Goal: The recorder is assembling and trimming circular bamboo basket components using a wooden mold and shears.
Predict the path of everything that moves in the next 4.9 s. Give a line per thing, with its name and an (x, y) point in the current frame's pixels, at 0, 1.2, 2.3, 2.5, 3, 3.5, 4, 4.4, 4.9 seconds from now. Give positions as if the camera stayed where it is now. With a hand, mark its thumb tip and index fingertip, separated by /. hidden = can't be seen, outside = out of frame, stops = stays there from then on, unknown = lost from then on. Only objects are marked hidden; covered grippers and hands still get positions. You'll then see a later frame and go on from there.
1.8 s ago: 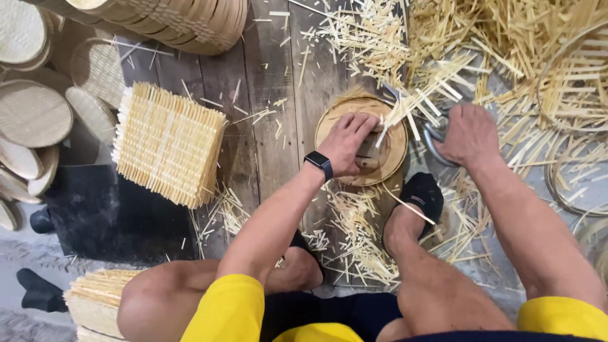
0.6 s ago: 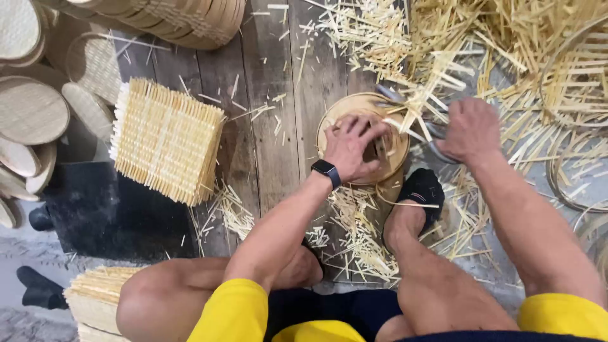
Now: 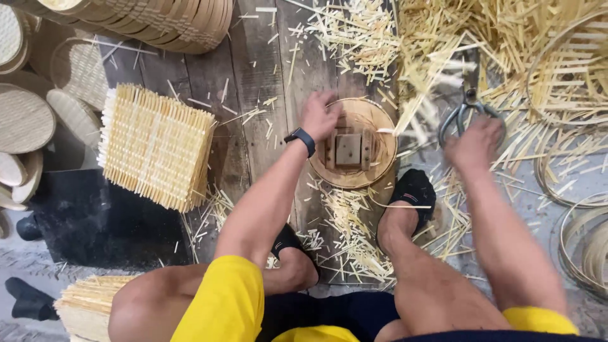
round wooden mold with block handle: (352, 144) (353, 154) (333, 144) (331, 142) (332, 145) (333, 147) (364, 154) hidden (417, 182)
metal shears: (470, 103) (468, 102) (463, 124) (433, 156) (407, 141) (457, 130) (446, 100) stops
round woven bamboo tray: (352, 144) (359, 148) (337, 138) (336, 137) (339, 140) (336, 136) (362, 118) (327, 131) (325, 114)
left hand: (343, 105)/(338, 90) (319, 139)/(318, 142) (316, 160)/(309, 151) (317, 159)/(309, 150) (321, 161)/(312, 152) (322, 155)/(307, 130) (339, 137)/(340, 118) (285, 103)/(292, 110) (343, 161)/(347, 147)
right hand: (443, 138)/(473, 125) (401, 148)/(402, 148) (454, 156)/(468, 146) (430, 169)/(445, 165) (417, 163)/(435, 150) (441, 162)/(475, 144) (362, 151)/(395, 122) (449, 151)/(465, 122) (453, 160)/(494, 126)

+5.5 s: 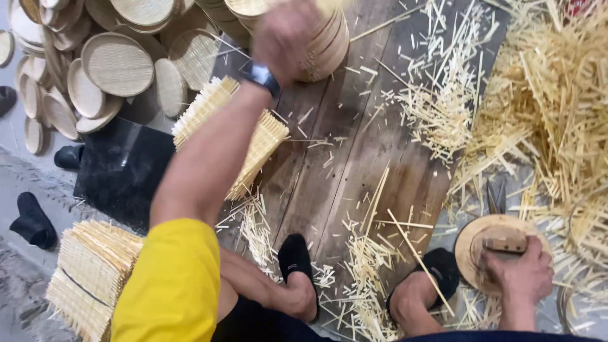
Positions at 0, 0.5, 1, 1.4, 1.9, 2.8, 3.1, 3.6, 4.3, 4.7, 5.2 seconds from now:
round wooden mold with block handle: (500, 253) (484, 250) (345, 210) (324, 180) (329, 186) (329, 186) (329, 186) hidden hidden hidden hidden
round woven bamboo tray: (309, 11) outside outside stops
woven bamboo mat: (242, 138) (242, 138) (242, 138) (242, 138) (218, 123) (223, 121) (358, 153) (401, 174) (402, 171) (406, 174) (414, 169)
thin bamboo hoop: (602, 212) (602, 212) (602, 212) (602, 212) (602, 212) (602, 212) (602, 212) (602, 212) (602, 212) (602, 212) outside
left hand: (298, 27)/(310, 22) (254, 15)/(261, 9) (377, 168)/(373, 165) (315, 163)/(308, 149) (244, 145)/(237, 134) (244, 147)/(247, 138) (339, 190)/(352, 178) (353, 167)/(345, 160) (372, 185)/(388, 165) (385, 208)/(407, 192) (390, 218)/(417, 187)
right hand: (483, 254)/(531, 240) (483, 253)/(531, 239) (473, 227)/(465, 204) (421, 208)/(416, 207) (436, 210)/(428, 211) (445, 216)/(437, 217) (464, 202)/(445, 198) (438, 196)/(444, 190) (441, 193)/(451, 191) (449, 200)/(457, 193) outside

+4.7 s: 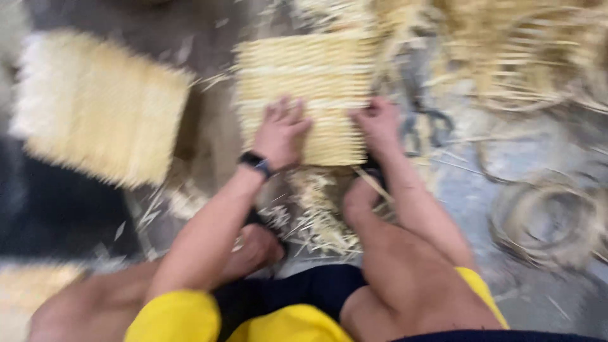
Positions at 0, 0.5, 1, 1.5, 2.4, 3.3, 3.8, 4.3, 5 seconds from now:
woven bamboo mat: (304, 100) (312, 91) (303, 112) stops
thin bamboo hoop: (521, 59) (558, 50) (427, 127) (309, 212) (304, 209) (262, 116) (305, 99) (309, 119) (317, 115)
left hand: (296, 144)/(312, 119) (305, 151)/(320, 110) (346, 52)/(343, 24) (266, 66)/(278, 54) (254, 71)/(254, 103) (169, 45)/(180, 78) (246, 79)/(242, 79) (265, 119)/(261, 102) (273, 122)/(269, 112)
right hand: (353, 113)/(358, 103) (486, 116)/(500, 101) (490, 142)/(481, 141) (354, 183)/(349, 149) (297, 99)/(306, 75) (370, 60)/(350, 38) (365, 87)/(371, 72) (366, 111)/(369, 103) (366, 111)/(371, 105)

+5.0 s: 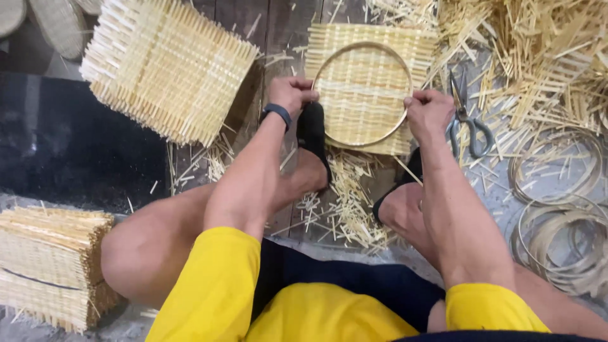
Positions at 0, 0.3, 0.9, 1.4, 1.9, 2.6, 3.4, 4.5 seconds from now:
round wooden mold with block handle: hidden hidden hidden hidden hidden hidden (403, 95) (381, 118)
metal shears: (464, 118) (464, 118) (464, 118) (464, 118) (464, 118) (464, 118) (442, 161) (419, 132)
woven bamboo mat: (368, 87) (368, 87) (372, 86) (356, 100) (362, 94) (362, 94) (401, 108) (380, 117)
thin bamboo hoop: (362, 94) (364, 87) (367, 96) (358, 103) (361, 89) (361, 89) hidden (368, 121)
left hand: (315, 95)/(312, 84) (313, 85)/(311, 78) (365, 45)/(368, 42) (361, 39)/(363, 43) (383, 57)/(396, 54) (453, 185)/(470, 176) (389, 128)/(409, 118) (398, 138)/(382, 94)
right hand: (409, 98)/(414, 93) (409, 95)/(414, 92) (325, 138)/(332, 105) (382, 49)/(384, 55) (494, 49)/(488, 56) (479, 198)/(480, 193) (436, 183)/(443, 175) (420, 152)/(439, 144)

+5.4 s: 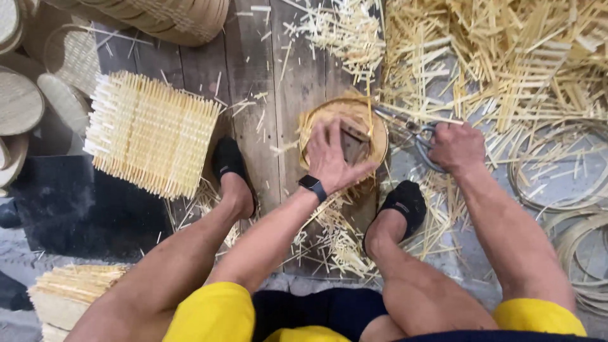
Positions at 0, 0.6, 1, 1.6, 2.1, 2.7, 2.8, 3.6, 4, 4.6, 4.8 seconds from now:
round wooden mold with block handle: (345, 139) (353, 147) (347, 143) (346, 141) (347, 144) (349, 151) (347, 153) (342, 154) (341, 155) (346, 154) (348, 158)
metal shears: (413, 128) (400, 124) (397, 129) (413, 136) (407, 129) (400, 138) (400, 137) (398, 139) (393, 136) (405, 152) (404, 152)
woven bamboo mat: (344, 139) (351, 145) (345, 141) (346, 140) (347, 144) (349, 151) (347, 153) (342, 154) (341, 155) (346, 154) (348, 158)
thin bamboo hoop: (345, 139) (352, 147) (346, 144) (346, 142) (347, 145) (353, 149) (353, 151) (346, 153) (345, 154) (349, 154) (351, 158)
left hand: (370, 173)/(346, 120) (346, 172)/(360, 125) (365, 161)/(350, 128) (349, 171)/(347, 117) (361, 172)/(360, 118) (352, 179)/(375, 142) (368, 181)/(367, 128) (359, 188)/(367, 137) (351, 193)/(370, 145) (378, 161)/(347, 122) (355, 129)/(330, 110)
right hand: (432, 139)/(441, 132) (415, 138)/(435, 123) (412, 143)/(437, 124) (417, 140)/(430, 128) (417, 145)/(441, 129) (428, 144)/(435, 131) (430, 146)/(443, 137) (426, 145)/(441, 140) (421, 144)/(434, 136) (420, 164)/(439, 161) (418, 164)/(439, 159)

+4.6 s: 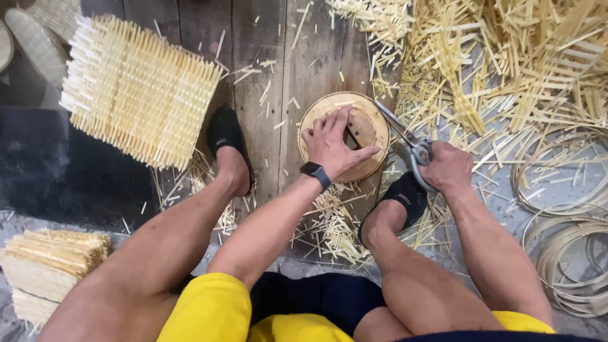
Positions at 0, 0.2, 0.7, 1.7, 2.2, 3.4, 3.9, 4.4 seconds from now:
round wooden mold with block handle: (344, 137) (344, 141) (371, 139) (376, 141) (384, 125) (369, 132) (488, 152) (427, 147)
metal shears: (409, 141) (408, 140) (422, 142) (457, 145) stops
woven bamboo mat: (344, 137) (344, 141) (370, 141) (376, 142) (381, 122) (355, 121) (338, 141) hidden
thin bamboo hoop: (344, 137) (344, 141) (370, 141) (376, 142) (381, 122) (355, 121) (338, 141) hidden
left hand: (376, 148)/(348, 103) (355, 112)/(330, 89) (395, 107)/(370, 91) (336, 142)/(337, 139) (341, 147)/(339, 131) (324, 117)/(335, 123) (304, 161)/(308, 160) (379, 119)/(381, 134)
right hand: (413, 154)/(431, 153) (411, 155)/(432, 151) (411, 146)/(412, 149) (414, 166)/(410, 165) (411, 158)/(418, 146) (381, 146)/(398, 132) (518, 172)/(506, 138) (473, 159)/(442, 144)

